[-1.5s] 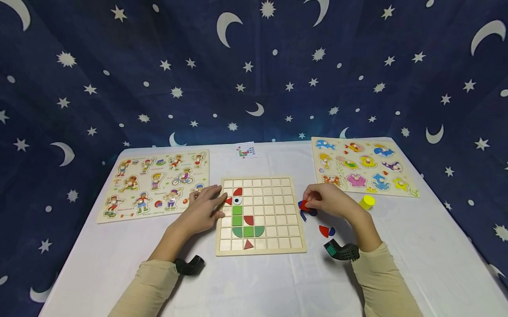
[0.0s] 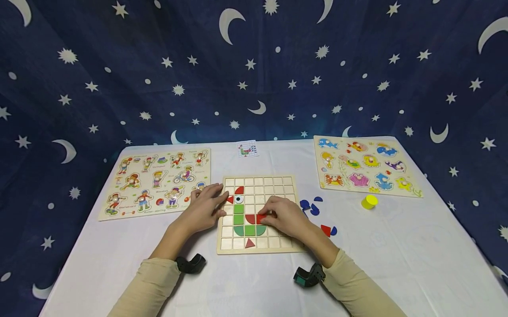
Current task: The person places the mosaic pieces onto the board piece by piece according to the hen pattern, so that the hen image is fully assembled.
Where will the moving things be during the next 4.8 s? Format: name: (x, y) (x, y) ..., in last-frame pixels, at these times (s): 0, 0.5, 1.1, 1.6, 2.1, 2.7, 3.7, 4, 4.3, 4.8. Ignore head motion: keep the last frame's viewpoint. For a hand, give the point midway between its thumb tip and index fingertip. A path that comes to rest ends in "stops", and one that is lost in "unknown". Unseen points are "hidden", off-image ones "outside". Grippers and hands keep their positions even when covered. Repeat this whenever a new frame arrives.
red quarter-circle tile: (325, 230) (325, 230) (325, 230) (326, 230) (326, 231) (316, 219) (319, 213) (314, 202) (298, 199) (278, 214)
right hand: (260, 220) (261, 221) (261, 220) (278, 207) (328, 221) (322, 219) (323, 217) (314, 205) (300, 202) (278, 212)

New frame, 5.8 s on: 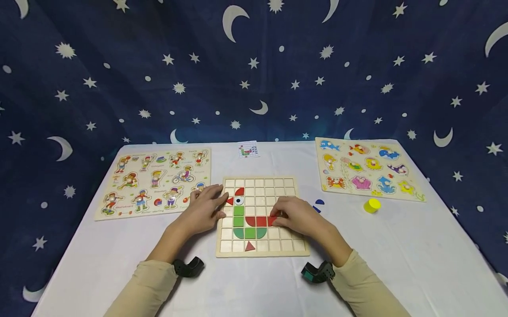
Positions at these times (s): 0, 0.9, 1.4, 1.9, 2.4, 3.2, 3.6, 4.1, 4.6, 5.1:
blue semicircle tile: (307, 218) (307, 218) (307, 218) (305, 217) (305, 213) (290, 206) (278, 209) (275, 211) (271, 213) (271, 213)
right hand: (272, 223) (284, 209) (314, 214) (310, 222) (308, 218) (290, 210) (279, 210) (277, 212) (274, 213) (272, 214)

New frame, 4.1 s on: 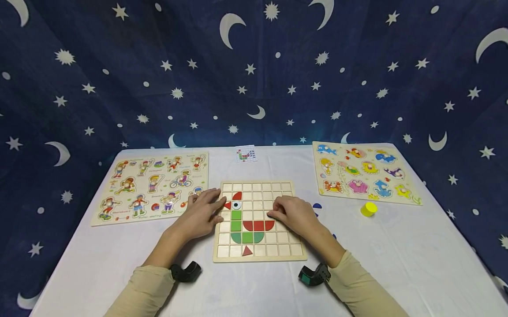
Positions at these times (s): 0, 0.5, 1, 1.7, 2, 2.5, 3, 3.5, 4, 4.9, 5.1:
blue semicircle tile: (317, 206) (317, 206) (317, 206) (317, 206) (317, 206) (316, 205) (314, 206) (314, 209) (312, 204) (280, 207) (279, 207)
right hand: (274, 216) (271, 217) (270, 218) (271, 217) (276, 211) (315, 204) (315, 208) (315, 209) (313, 208) (285, 206) (286, 206)

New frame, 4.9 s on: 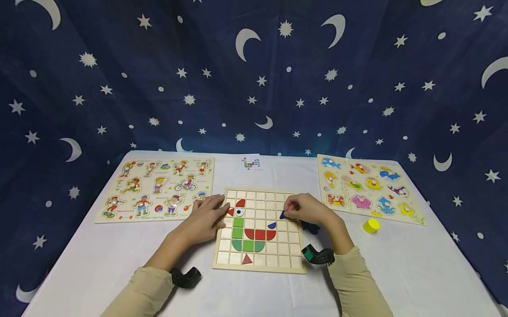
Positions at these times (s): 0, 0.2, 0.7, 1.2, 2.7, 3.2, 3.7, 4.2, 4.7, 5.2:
blue semicircle tile: (313, 229) (313, 229) (313, 229) (313, 229) (313, 229) (308, 224) (305, 222) (300, 217) (293, 218) (286, 225)
right hand: (287, 216) (288, 216) (284, 215) (284, 217) (310, 221) (311, 227) (310, 226) (302, 219) (295, 221) (290, 224)

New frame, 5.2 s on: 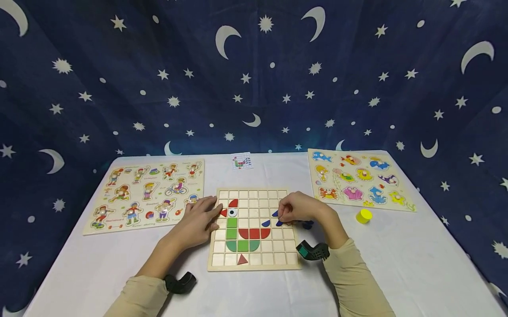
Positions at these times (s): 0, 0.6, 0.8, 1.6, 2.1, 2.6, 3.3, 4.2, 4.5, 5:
blue semicircle tile: (279, 223) (286, 212) stops
blue semicircle tile: hidden (309, 220) (309, 220) (309, 220) (308, 219) (307, 217) (304, 210) (292, 199) (280, 212) (277, 221)
right hand: (283, 221) (290, 211) (290, 212) (289, 214) (309, 218) (311, 221) (306, 214) (294, 200) (282, 212) (278, 223)

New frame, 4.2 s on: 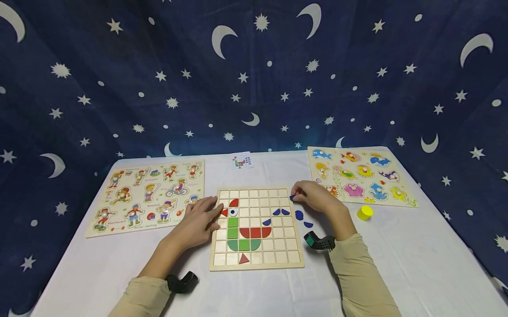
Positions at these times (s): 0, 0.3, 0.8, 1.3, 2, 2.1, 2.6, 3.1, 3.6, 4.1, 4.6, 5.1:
blue semicircle tile: (292, 197) (280, 210) (277, 220) stops
blue semicircle tile: (300, 214) (300, 214) (300, 214) (300, 214) (300, 214) (300, 214) (300, 214) (297, 214) (297, 213) (298, 210) (286, 221) (284, 220)
right hand: (294, 199) (282, 211) (279, 222) (278, 226) (277, 213) (276, 213) (300, 213) (300, 217) (300, 216) (301, 212) (293, 221) (292, 223)

